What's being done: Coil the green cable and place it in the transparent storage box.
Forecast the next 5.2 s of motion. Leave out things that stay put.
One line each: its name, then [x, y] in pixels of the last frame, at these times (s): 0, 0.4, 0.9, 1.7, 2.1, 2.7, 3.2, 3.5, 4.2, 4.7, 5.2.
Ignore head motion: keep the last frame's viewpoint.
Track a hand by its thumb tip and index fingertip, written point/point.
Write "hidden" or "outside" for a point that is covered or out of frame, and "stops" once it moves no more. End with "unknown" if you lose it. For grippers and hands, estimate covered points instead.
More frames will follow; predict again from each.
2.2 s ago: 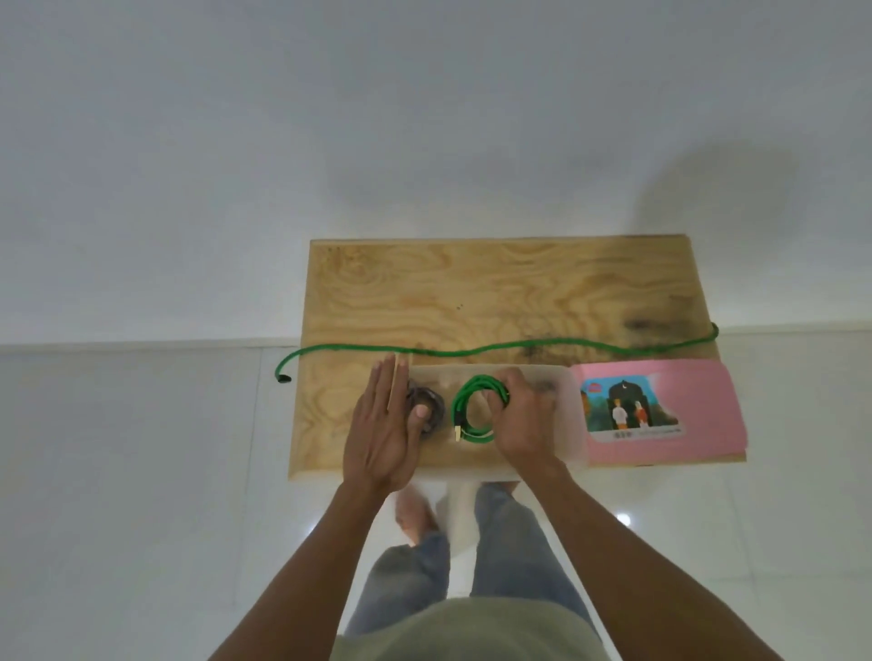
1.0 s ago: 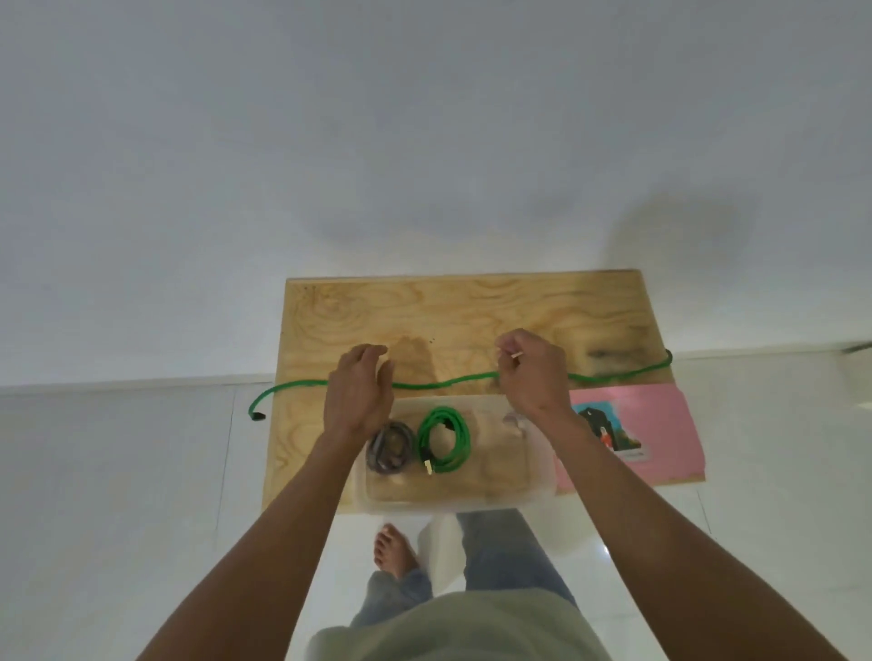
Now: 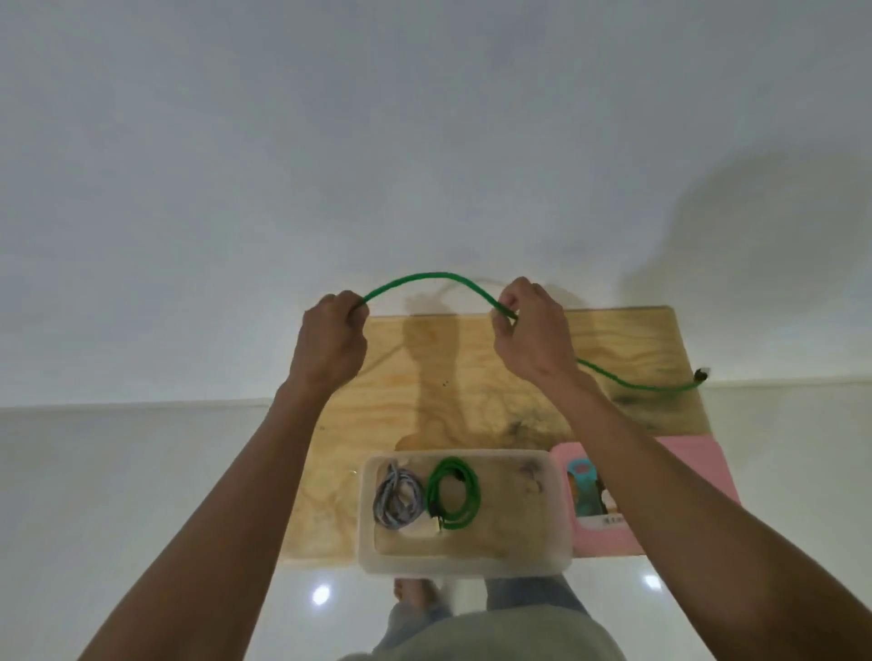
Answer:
green cable with black plugs: [456, 278] [414, 229] [384, 283] [575, 211] [567, 59] [651, 88] [847, 123] outside [719, 165] outside [642, 94]
left hand: [358, 309]/[361, 315] [309, 196]/[331, 199] [306, 79]/[386, 130] [673, 257]/[705, 275] outside outside/[578, 170] outside outside outside/[809, 171] outside outside/[600, 177]
right hand: [500, 315]/[504, 309] [464, 294]/[487, 232] [379, 385]/[382, 389] [525, 95]/[448, 81] [515, 199]/[515, 236] [647, 83]/[651, 55] [777, 64]/[693, 124] [625, 189]/[581, 160] outside [612, 155]/[566, 142] [664, 109]/[684, 79]

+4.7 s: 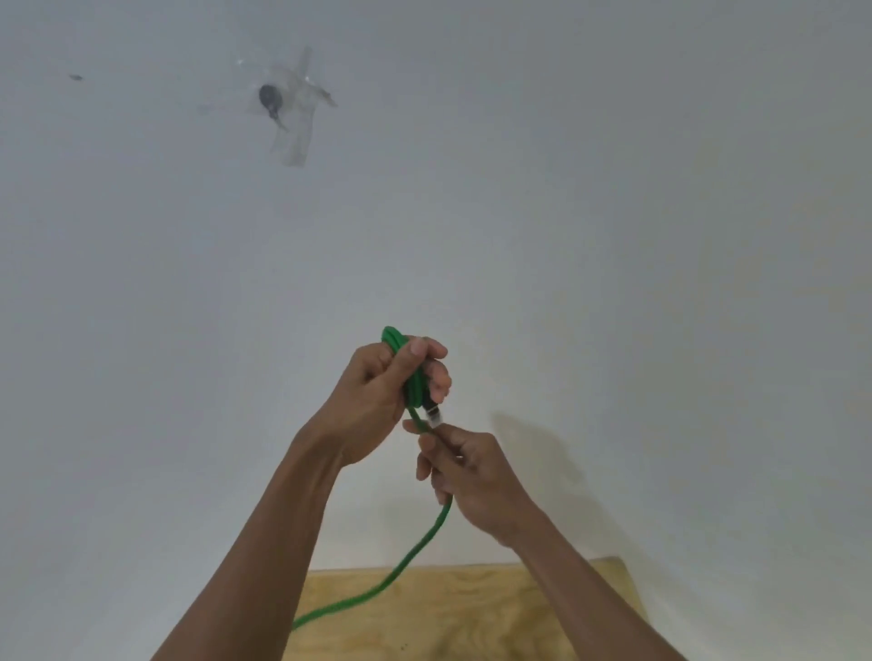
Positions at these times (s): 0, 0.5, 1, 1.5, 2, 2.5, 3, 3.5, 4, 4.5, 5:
green cable with black plugs: [410, 375] [404, 421] [451, 460] [392, 398] [414, 434] [405, 430] [421, 432] [410, 440] [407, 444] [404, 450] [392, 436]
left hand: [421, 342]/[445, 362] [418, 382]/[424, 446] [460, 401]/[488, 456] [407, 363]/[424, 393] [412, 376]/[430, 453] [391, 359]/[402, 445] [406, 362]/[429, 421] [371, 377]/[375, 438] [372, 383]/[378, 444] [366, 392]/[372, 451] [357, 388]/[362, 446]
right hand: [421, 437]/[403, 432] [420, 423]/[417, 416] [446, 390]/[449, 402] [417, 488]/[403, 474] [432, 418]/[440, 408] [424, 410]/[425, 400] [420, 393]/[424, 389] [434, 406]/[417, 388] [412, 413]/[408, 408] [416, 425]/[418, 411] [393, 437]/[393, 445]

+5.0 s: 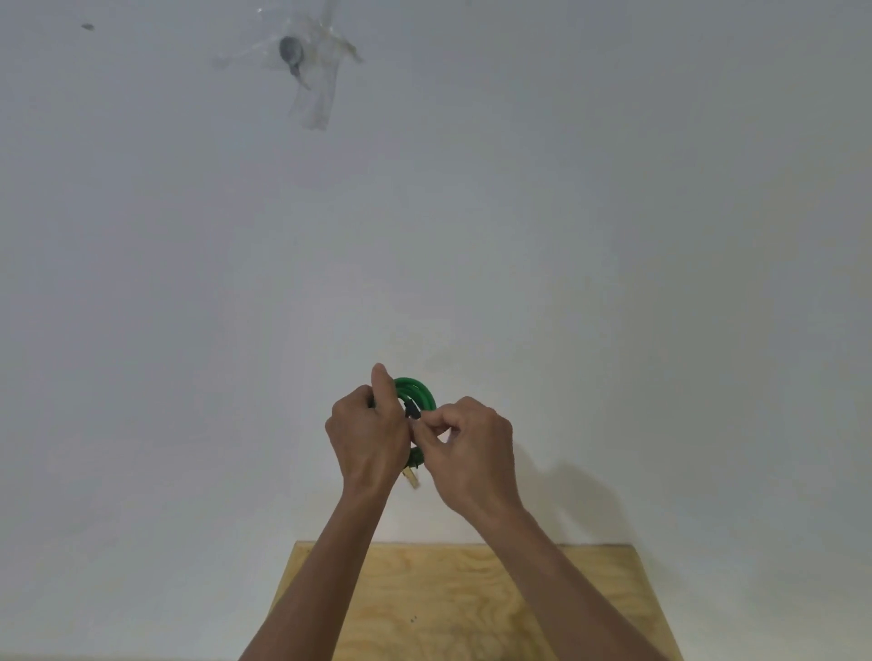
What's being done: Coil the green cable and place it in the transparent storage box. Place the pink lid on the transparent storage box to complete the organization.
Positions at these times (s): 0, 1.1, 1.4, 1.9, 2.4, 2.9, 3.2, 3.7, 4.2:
green cable with black plugs: [411, 416] [428, 434] [421, 453] [406, 476] [391, 550] outside outside outside outside
left hand: [376, 365]/[381, 424] [404, 376]/[389, 437] [401, 391]/[386, 453] [375, 410]/[379, 472] [365, 488]/[377, 535] outside/[350, 650] outside outside outside/[378, 627]
right hand: [413, 417]/[412, 424] [424, 421]/[431, 391] [422, 428]/[427, 420] [402, 449]/[403, 434] [389, 525]/[395, 503] outside outside outside outside/[492, 648]

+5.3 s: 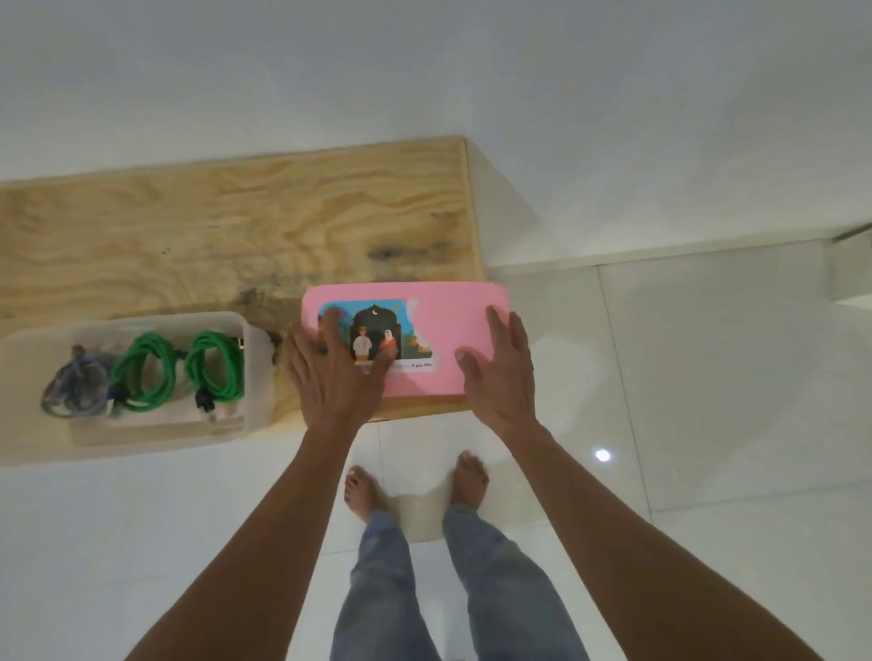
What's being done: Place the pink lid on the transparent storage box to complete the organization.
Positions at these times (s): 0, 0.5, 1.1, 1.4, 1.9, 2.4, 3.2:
pink lid with picture sticker: [406, 338] [359, 303] [75, 375] [91, 390] [84, 399] [80, 397] [77, 392]
left hand: [389, 345]/[333, 311] [342, 301]/[256, 254] [53, 367]/outside [76, 391]/[0, 356] [63, 401]/outside [65, 400]/outside [21, 403]/outside
right hand: [465, 345]/[497, 304] [442, 307]/[490, 257] [155, 368]/[217, 317] [170, 391]/[224, 336] [166, 404]/[221, 351] [156, 395]/[193, 335] [155, 387]/[201, 343]

